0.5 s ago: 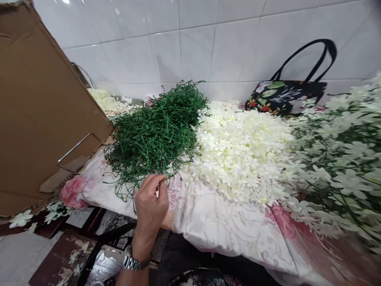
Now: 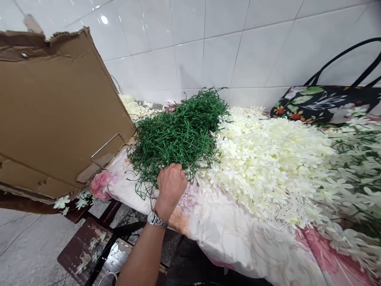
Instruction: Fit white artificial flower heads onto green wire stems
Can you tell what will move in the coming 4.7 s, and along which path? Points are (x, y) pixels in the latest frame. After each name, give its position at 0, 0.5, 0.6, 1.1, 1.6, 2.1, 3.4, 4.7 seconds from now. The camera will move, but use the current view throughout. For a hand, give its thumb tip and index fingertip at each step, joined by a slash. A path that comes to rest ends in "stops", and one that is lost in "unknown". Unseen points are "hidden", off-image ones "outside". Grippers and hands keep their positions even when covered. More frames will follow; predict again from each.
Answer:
forked green wire stem: hidden (204, 203) (212, 209) (214, 209) (212, 210) (213, 209) (239, 212) (239, 217)
left hand: (178, 171)/(182, 176) (198, 206)/(202, 217) (200, 212)/(206, 219) (199, 226)/(214, 201) (179, 156)/(176, 139) (181, 181)/(192, 177) (231, 246)/(242, 242) (249, 216)/(258, 222)

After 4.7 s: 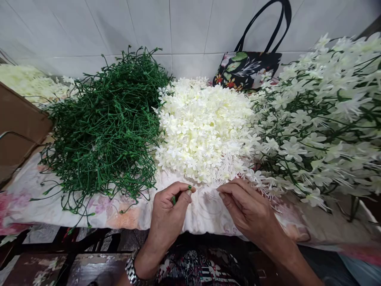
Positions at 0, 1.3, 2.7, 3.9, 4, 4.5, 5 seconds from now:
forked green wire stem: (180, 195) (180, 201) (177, 206) (193, 222) (190, 223) (188, 221) (186, 220)
left hand: (189, 192)/(196, 194) (206, 200)/(200, 204) (198, 205)/(197, 206) (195, 215)/(206, 218) (196, 212)/(208, 214) (196, 208)/(205, 216) (191, 208)/(201, 219)
right hand: (225, 192)/(219, 193) (212, 202)/(209, 209) (207, 213)/(203, 198) (215, 208)/(208, 211) (215, 208)/(208, 211) (213, 209)/(208, 216) (208, 207)/(202, 214)

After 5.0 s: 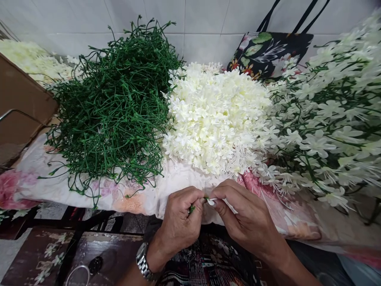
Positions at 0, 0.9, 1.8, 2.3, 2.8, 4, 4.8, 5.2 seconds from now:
forked green wire stem: (192, 208) (188, 206) (194, 209) (194, 209) (193, 209) (185, 205) (185, 206) (182, 215)
white artificial flower head: (211, 202) (208, 199) (209, 199) (207, 197) (205, 196) (203, 196) (200, 199) (203, 203)
left hand: (198, 198)/(208, 208) (200, 195)/(204, 211) (199, 199)/(205, 212) (197, 199)/(201, 213) (196, 198)/(198, 213) (198, 193)/(197, 212) (197, 193)/(195, 212) (195, 201)/(205, 205)
right hand: (218, 197)/(211, 204) (211, 200)/(206, 192) (214, 197)/(211, 203) (213, 196)/(209, 201) (210, 196)/(208, 202) (210, 197)/(204, 204) (208, 197)/(204, 205) (214, 206)/(210, 207)

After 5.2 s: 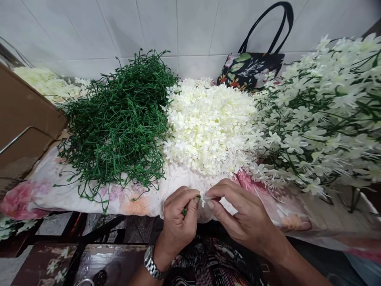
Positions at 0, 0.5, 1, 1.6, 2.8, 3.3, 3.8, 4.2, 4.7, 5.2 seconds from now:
forked green wire stem: (185, 211) (192, 211) (186, 202) (208, 217) (199, 182) (199, 179) (188, 183) (189, 190) (195, 196) (199, 210)
white artificial flower head: (202, 199) (204, 196) (204, 205) hidden (206, 223) (196, 223) (187, 222) (186, 228) (194, 237) (206, 252)
white artificial flower head: hidden hidden hidden hidden hidden hidden (209, 182) (212, 195) (213, 199) (213, 201)
left hand: (195, 198)/(204, 201) (196, 196)/(205, 199) (194, 190)/(201, 181) (207, 214)/(217, 218) (197, 180)/(205, 186) (197, 175)/(205, 179) (203, 180)/(204, 183) (208, 188)/(206, 191) (211, 191)/(210, 195) (209, 201)/(214, 201)
right hand: (212, 200)/(209, 200) (210, 194)/(207, 199) (220, 206)/(213, 204) (220, 214)/(216, 221) (218, 185)/(214, 193) (225, 184)/(221, 188) (225, 184)/(222, 189) (219, 192)/(216, 199) (219, 196)/(217, 203) (218, 198)/(215, 204)

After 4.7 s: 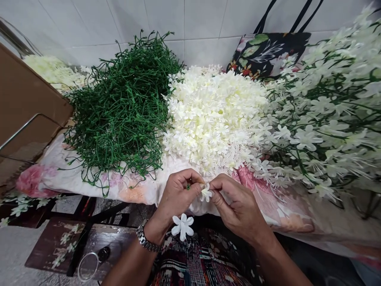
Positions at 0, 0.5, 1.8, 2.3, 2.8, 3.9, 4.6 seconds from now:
forked green wire stem: (188, 188) (191, 202) (194, 214) (193, 220) (190, 231) (185, 224) (190, 221)
white artificial flower head: (183, 226) (193, 242) (206, 239) (206, 248) (197, 257) (193, 251) (203, 245)
left hand: (205, 184)/(204, 188) (203, 193)/(207, 194) (202, 194)/(206, 188) (200, 190)/(205, 195) (199, 194)/(205, 203) (197, 189)/(198, 201) (196, 190)/(200, 201)
right hand: (213, 189)/(211, 196) (212, 191)/(208, 197) (212, 190)/(206, 189) (215, 194)/(214, 199) (216, 196)/(208, 201) (207, 194)/(203, 191) (213, 194)/(206, 193)

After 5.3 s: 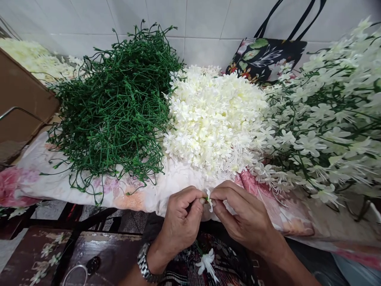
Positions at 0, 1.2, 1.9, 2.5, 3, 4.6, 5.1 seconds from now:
forked green wire stem: (197, 241) (202, 228) (192, 240) (196, 229) (200, 236) (242, 201) hidden
white artificial flower head: (206, 263) (221, 243) (205, 269) (213, 244) (219, 251) (294, 259) hidden
white artificial flower head: (210, 200) (203, 199) (201, 207) (201, 199) (198, 211) (270, 188) hidden
left hand: (201, 197)/(207, 212) (200, 194)/(206, 209) (205, 204)/(197, 213) (205, 199)/(198, 210) (196, 206)/(198, 216) (191, 196)/(190, 171) (185, 186)/(195, 185)
right hand: (217, 197)/(210, 204) (211, 196)/(207, 204) (212, 206)/(204, 210) (211, 201)/(202, 203) (213, 216)/(205, 211) (285, 184)/(281, 196) unknown

